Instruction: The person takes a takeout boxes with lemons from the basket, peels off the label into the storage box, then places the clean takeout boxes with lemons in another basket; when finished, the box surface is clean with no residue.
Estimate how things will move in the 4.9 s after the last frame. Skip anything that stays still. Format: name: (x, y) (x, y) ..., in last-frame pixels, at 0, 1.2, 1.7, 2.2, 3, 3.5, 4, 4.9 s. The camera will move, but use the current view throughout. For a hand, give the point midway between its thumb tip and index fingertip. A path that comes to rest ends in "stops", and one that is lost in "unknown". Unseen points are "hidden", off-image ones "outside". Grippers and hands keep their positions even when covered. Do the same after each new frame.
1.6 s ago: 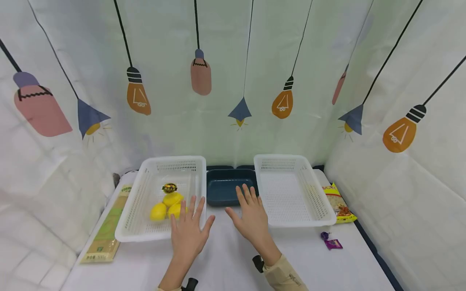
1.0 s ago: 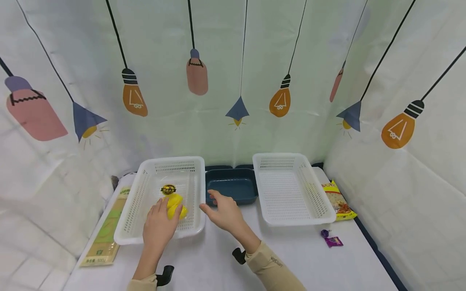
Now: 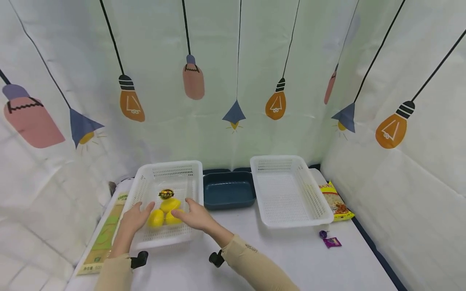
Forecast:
clear takeout box with lemons: (167, 206) (166, 207) (165, 206) (166, 201) (176, 194) (197, 197) (217, 209) (233, 233)
round black and gold label: (166, 194) (166, 195) (165, 193) (165, 189) (176, 181) (197, 185) (217, 199) (232, 224)
left hand: (135, 205) (135, 212) (132, 210) (133, 205) (140, 199) (162, 206) (187, 220) (205, 245)
right hand: (170, 207) (173, 213) (174, 211) (176, 206) (190, 194) (211, 199) (234, 213) (247, 241)

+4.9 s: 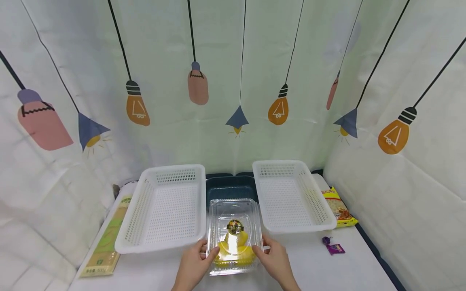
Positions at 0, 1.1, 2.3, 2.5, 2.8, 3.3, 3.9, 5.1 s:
round black and gold label: (234, 227) (235, 232) (234, 230) (233, 231) (233, 232) (233, 232) (231, 223) (228, 184)
right hand: (248, 244) (243, 238) (226, 228) (225, 228) (222, 230) (223, 232) (223, 220) (221, 183)

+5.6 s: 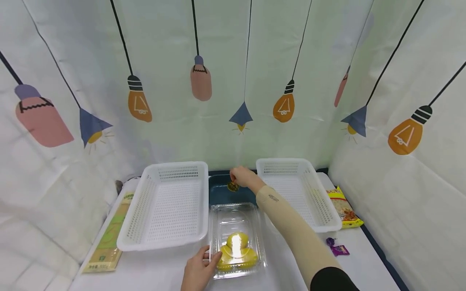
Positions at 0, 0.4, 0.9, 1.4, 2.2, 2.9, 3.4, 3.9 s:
round black and gold label: (233, 186) (235, 191) (237, 197) stops
right hand: (227, 185) (229, 188) (231, 186) (221, 185) (225, 202) (245, 238) (245, 245) (246, 243)

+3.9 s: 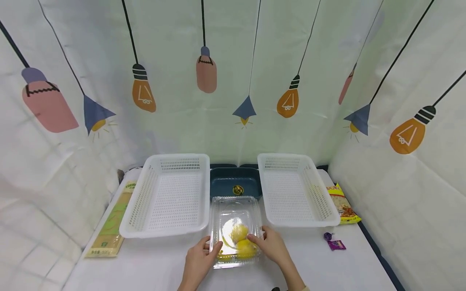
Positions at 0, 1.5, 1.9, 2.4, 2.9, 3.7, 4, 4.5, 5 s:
clear takeout box with lemons: (236, 231) (251, 202) (269, 191) (286, 186) (291, 186) (292, 189) stops
left hand: (209, 243) (222, 214) (241, 203) (264, 194) (272, 193) (276, 203) (276, 204) (273, 203) (278, 199)
right hand: (246, 236) (268, 205) (287, 192) (305, 186) (312, 185) (303, 185) (302, 186) (295, 186) (296, 183)

